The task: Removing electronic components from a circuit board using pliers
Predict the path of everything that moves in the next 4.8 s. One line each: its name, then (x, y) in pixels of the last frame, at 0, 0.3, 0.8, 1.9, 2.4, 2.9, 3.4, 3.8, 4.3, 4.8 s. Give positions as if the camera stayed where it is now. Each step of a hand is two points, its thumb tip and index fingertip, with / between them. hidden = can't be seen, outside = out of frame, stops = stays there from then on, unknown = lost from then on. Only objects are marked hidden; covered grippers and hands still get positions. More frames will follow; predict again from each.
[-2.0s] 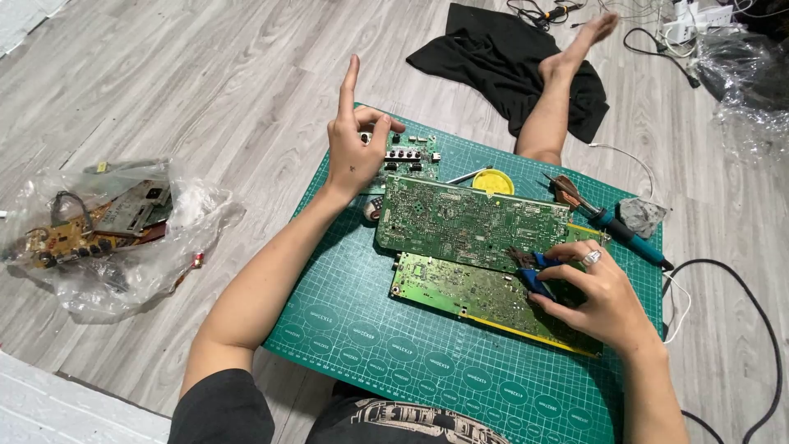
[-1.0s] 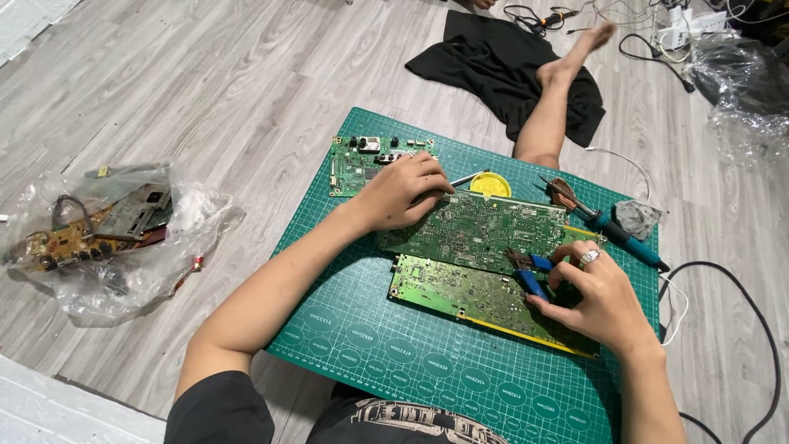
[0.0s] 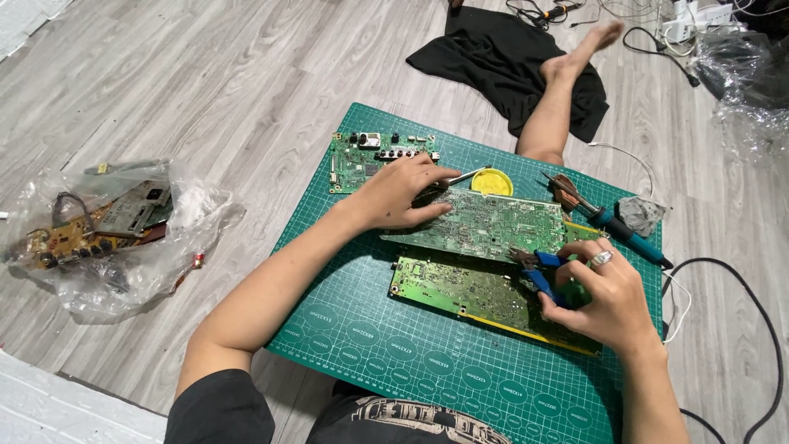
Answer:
blue-handled cutting pliers: (539, 269) (560, 262) (570, 262) (591, 244) (593, 254) (597, 255) (589, 256) (607, 252) (606, 257) (604, 258)
medium dark green circuit board: (472, 226) (473, 226) (476, 227) (489, 242) stops
left hand: (448, 205)/(458, 171) (444, 245)/(465, 168) (434, 262)/(477, 167) (445, 276)/(493, 187) (449, 274)/(494, 187) (453, 274)/(494, 188) (452, 277)/(494, 189) stops
right hand: (545, 292)/(565, 286) (571, 285)/(574, 253) (580, 286)/(573, 244) (582, 252)/(596, 223) (580, 250)/(599, 232) (586, 252)/(606, 237) (580, 254)/(601, 242) (598, 248)/(617, 234) (595, 251)/(617, 237) (595, 251)/(613, 239)

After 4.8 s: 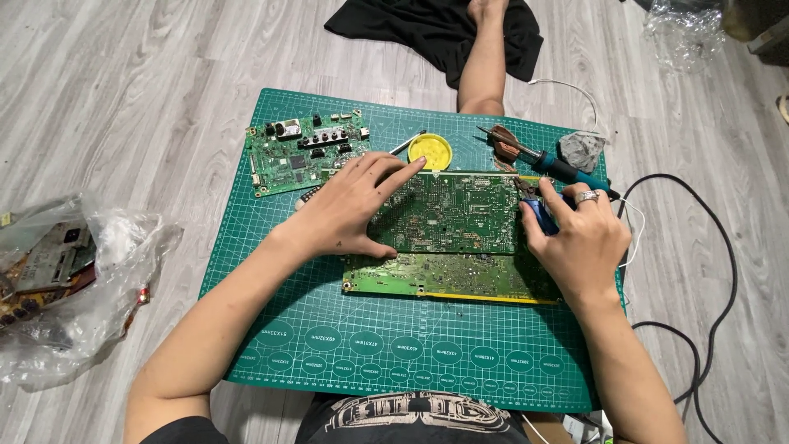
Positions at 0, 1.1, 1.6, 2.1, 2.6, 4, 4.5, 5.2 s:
blue-handled cutting pliers: (538, 206) (552, 202) (547, 200) (534, 209) (535, 210) (529, 223) (532, 221) (537, 217)
medium dark green circuit board: (423, 213) (426, 213) (427, 213) (428, 215) (431, 233) stops
left hand: (392, 256)/(423, 158) (392, 257)/(427, 165) (390, 253)/(424, 163) (395, 258)/(427, 165) (393, 274)/(435, 171) (399, 280)/(433, 177) (397, 279)/(436, 180) (395, 277)/(436, 187)
right hand: (528, 201)/(544, 186) (539, 201)/(547, 178) (543, 197)/(549, 173) (517, 205)/(525, 177) (521, 212)/(526, 182) (516, 224)/(523, 212) (520, 225)/(525, 212) (531, 223)/(531, 213)

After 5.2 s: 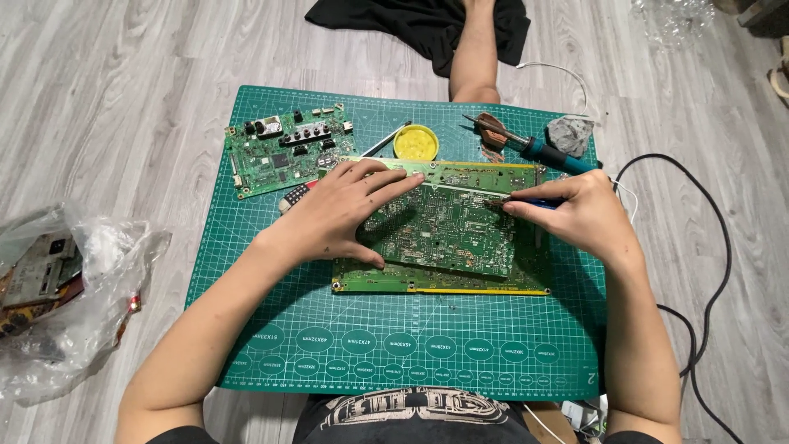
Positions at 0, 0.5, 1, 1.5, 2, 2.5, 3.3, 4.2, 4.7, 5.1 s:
left hand: (383, 270)/(420, 177) (385, 270)/(415, 172) (385, 268)/(415, 171) (384, 269)/(413, 163) (385, 270)/(405, 154) (388, 269)/(403, 150) (387, 271)/(405, 151) (388, 270)/(407, 153) stops
right hand: (517, 208)/(518, 199) (506, 206)/(512, 186) (502, 207)/(512, 186) (503, 206)/(513, 186) (499, 202)/(508, 180) (499, 203)/(505, 182) (504, 200)/(513, 180) (498, 203)/(509, 187) (507, 198)/(510, 185) (505, 205)/(514, 189)

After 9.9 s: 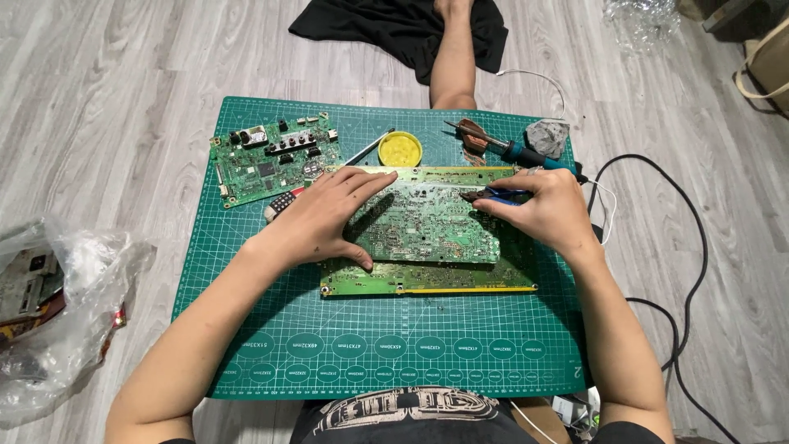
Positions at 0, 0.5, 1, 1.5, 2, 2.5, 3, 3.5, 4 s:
blue-handled cutting pliers: (494, 195) (492, 199) (490, 199) (491, 198) (495, 198) (502, 218) (502, 218) (546, 252) (437, 246)
left hand: (378, 276)/(392, 176) (377, 276)/(391, 175) (375, 273)/(391, 178) (375, 272)/(393, 181) (383, 273)/(395, 178) (361, 186)/(383, 164) (397, 199)/(425, 194) (427, 315)/(434, 308) (353, 284)/(366, 263)
right hand: (483, 203)/(491, 191) (477, 199)/(491, 186) (480, 204)/(491, 186) (480, 203)/(490, 184) (482, 200)/(495, 181) (553, 185)/(514, 182) (545, 176)/(550, 161) (558, 277)/(554, 238) (523, 218)/(525, 208)

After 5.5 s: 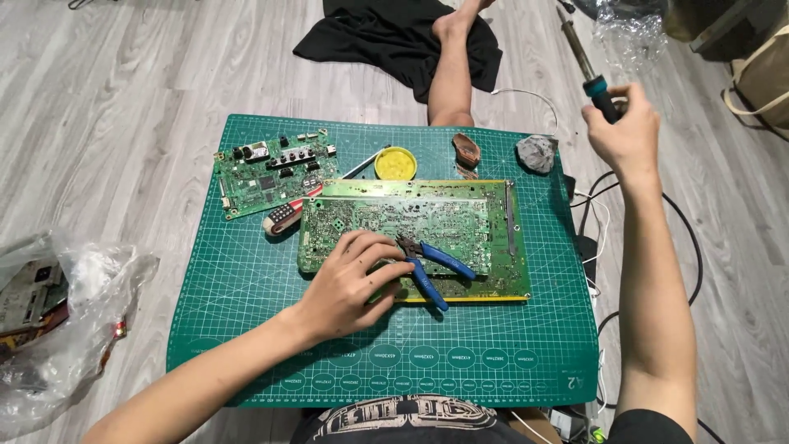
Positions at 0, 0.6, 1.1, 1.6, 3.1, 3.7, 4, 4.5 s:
teal soldering iron: (595, 86) (708, 64) (718, 98) (687, 157) (742, 164) (518, 163) (513, 166) (503, 168)
left hand: (397, 289)/(409, 265) (403, 287)/(410, 256) (403, 290)/(411, 256) (401, 296)/(413, 259) (386, 275)/(404, 258) (392, 286)/(412, 277) stops
right hand: (593, 110)/(608, 97) (769, 51)/(750, 41) (737, 62)/(749, 30) (627, 124)/(641, 142) outside/(782, 132) (585, 166)/(568, 169) (578, 175)/(559, 176) (556, 195)/(544, 198)

